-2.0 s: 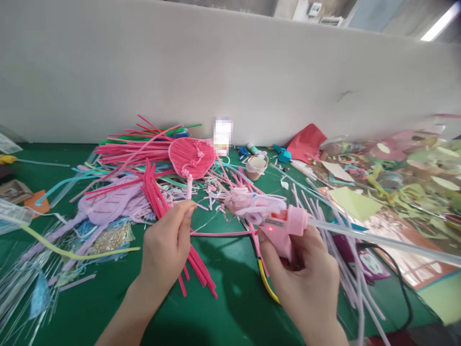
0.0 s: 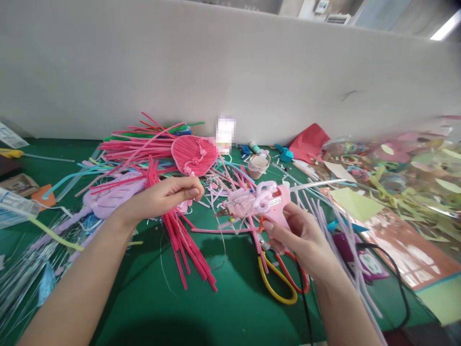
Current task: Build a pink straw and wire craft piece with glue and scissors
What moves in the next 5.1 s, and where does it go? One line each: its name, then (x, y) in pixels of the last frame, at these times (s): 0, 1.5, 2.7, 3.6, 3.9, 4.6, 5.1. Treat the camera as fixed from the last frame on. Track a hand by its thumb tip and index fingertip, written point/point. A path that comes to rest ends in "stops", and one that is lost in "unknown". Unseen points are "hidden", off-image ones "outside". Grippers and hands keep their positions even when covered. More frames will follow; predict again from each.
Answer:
pink hot glue gun: (265, 204) (275, 212) hidden (284, 193) stops
thin silver wire: (216, 219) (199, 183) (215, 168) (219, 179) (220, 182) (207, 182) (207, 183)
left hand: (203, 190)/(195, 203) (188, 181)/(185, 193) (190, 175)/(187, 192) unknown
right hand: (262, 221)/(263, 214) (271, 228)/(278, 224) (261, 171)/(256, 183) unknown

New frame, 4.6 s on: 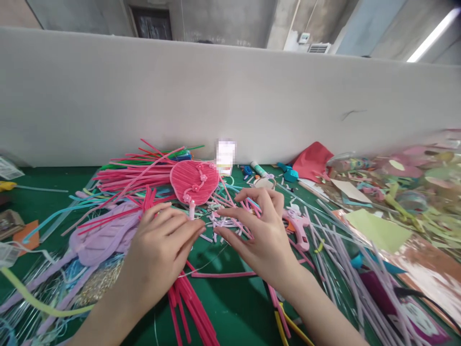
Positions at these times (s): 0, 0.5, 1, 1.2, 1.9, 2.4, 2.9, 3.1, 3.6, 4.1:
thin silver wire: (210, 225) (210, 224) (212, 218) (211, 218) (211, 215) stops
left hand: (196, 228)/(205, 227) (196, 228)/(203, 228) (195, 223)/(198, 224) (194, 224)/(197, 224) (189, 219)/(193, 222) stops
right hand: (221, 223)/(219, 213) (221, 228)/(218, 219) (228, 222)/(224, 205) (225, 223)/(221, 214) (230, 218)/(227, 212) (231, 213)/(228, 212) stops

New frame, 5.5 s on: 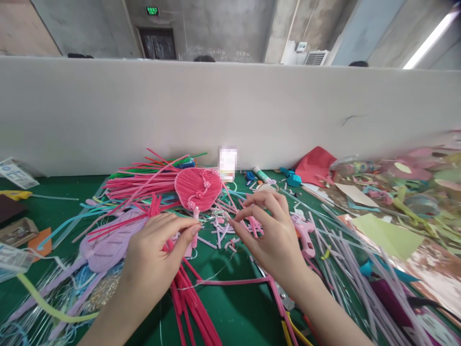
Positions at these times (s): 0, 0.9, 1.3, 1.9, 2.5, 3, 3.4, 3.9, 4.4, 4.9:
thin silver wire: (215, 219) (219, 220) (217, 223) (217, 224) (218, 227) (217, 230) stops
left hand: (196, 226)/(197, 232) (196, 228)/(197, 231) (200, 230)/(201, 237) (198, 229)/(201, 235) (199, 229)/(202, 235) (205, 235)/(207, 240) (204, 234)/(206, 240) (204, 234)/(207, 238) (205, 236)/(207, 242) (206, 236)/(210, 243)
right hand: (237, 216)/(238, 222) (241, 220)/(238, 218) (234, 224)/(239, 226) (232, 230)/(233, 231) (229, 234)/(232, 229) (229, 228)/(232, 226) (230, 225)/(232, 225) (229, 226)/(230, 220) (230, 226)/(230, 223) (227, 228)/(226, 227)

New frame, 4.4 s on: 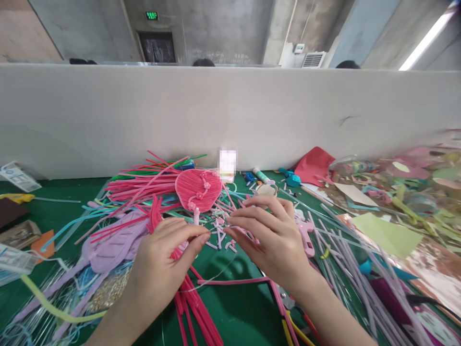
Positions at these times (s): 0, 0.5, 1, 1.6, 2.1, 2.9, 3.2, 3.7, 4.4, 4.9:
thin silver wire: (218, 230) (218, 231) (221, 233) (218, 234) (221, 234) (221, 235) (216, 228) (219, 232) (213, 236) (212, 238)
left hand: (206, 235)/(208, 241) (207, 236)/(210, 242) (206, 236)/(210, 242) (208, 237)/(211, 243) (208, 239)/(212, 247) (207, 234)/(211, 239) (200, 228)/(204, 233) (206, 238)/(209, 230) (201, 237)/(207, 239) (202, 236)/(205, 243)
right hand: (229, 226)/(230, 223) (227, 228)/(226, 227) (220, 251)/(227, 207) (225, 237)/(226, 232) (236, 224)/(230, 229) (225, 238)/(229, 244) (233, 217)/(222, 231) (230, 233)/(228, 240) (224, 241)/(222, 247) (220, 241)/(215, 244)

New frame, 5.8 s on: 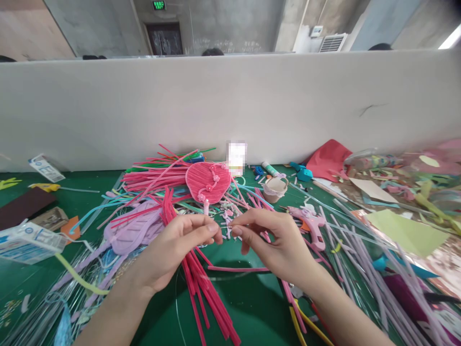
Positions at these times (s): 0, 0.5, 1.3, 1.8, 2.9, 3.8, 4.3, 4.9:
thin silver wire: (225, 226) (226, 218) (224, 224) (223, 229) (226, 190) (222, 182) (216, 177) (213, 167)
left hand: (218, 225)/(221, 242) (214, 216)/(219, 227) (213, 224)/(216, 232) (221, 226)/(213, 236) (205, 204)/(202, 208) (192, 195)/(190, 195) (184, 194)/(185, 193) (180, 193)/(187, 187)
right hand: (234, 228)/(229, 236) (232, 221)/(228, 225) (230, 227)/(225, 232) (227, 228)/(224, 233) (259, 188)/(252, 191) (246, 198)/(246, 199) (242, 199)/(236, 207) (241, 199)/(238, 206)

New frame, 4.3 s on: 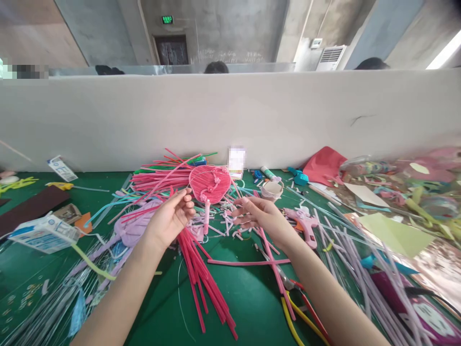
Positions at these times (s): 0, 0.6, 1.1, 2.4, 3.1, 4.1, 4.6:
thin silver wire: (218, 178) (215, 169) (216, 174) (217, 175) (222, 212) (221, 218) (225, 201)
left hand: (189, 192)/(190, 191) (186, 192)/(192, 186) (184, 186)/(189, 184) (198, 196)/(205, 200) (211, 213)/(212, 217) (217, 213)/(214, 221) (211, 209)/(208, 204)
right hand: (239, 198)/(235, 205) (239, 198)/(236, 205) (239, 206)/(235, 205) (236, 207)/(239, 211) (232, 224)/(233, 226) (228, 223)/(222, 223) (241, 205)/(240, 210)

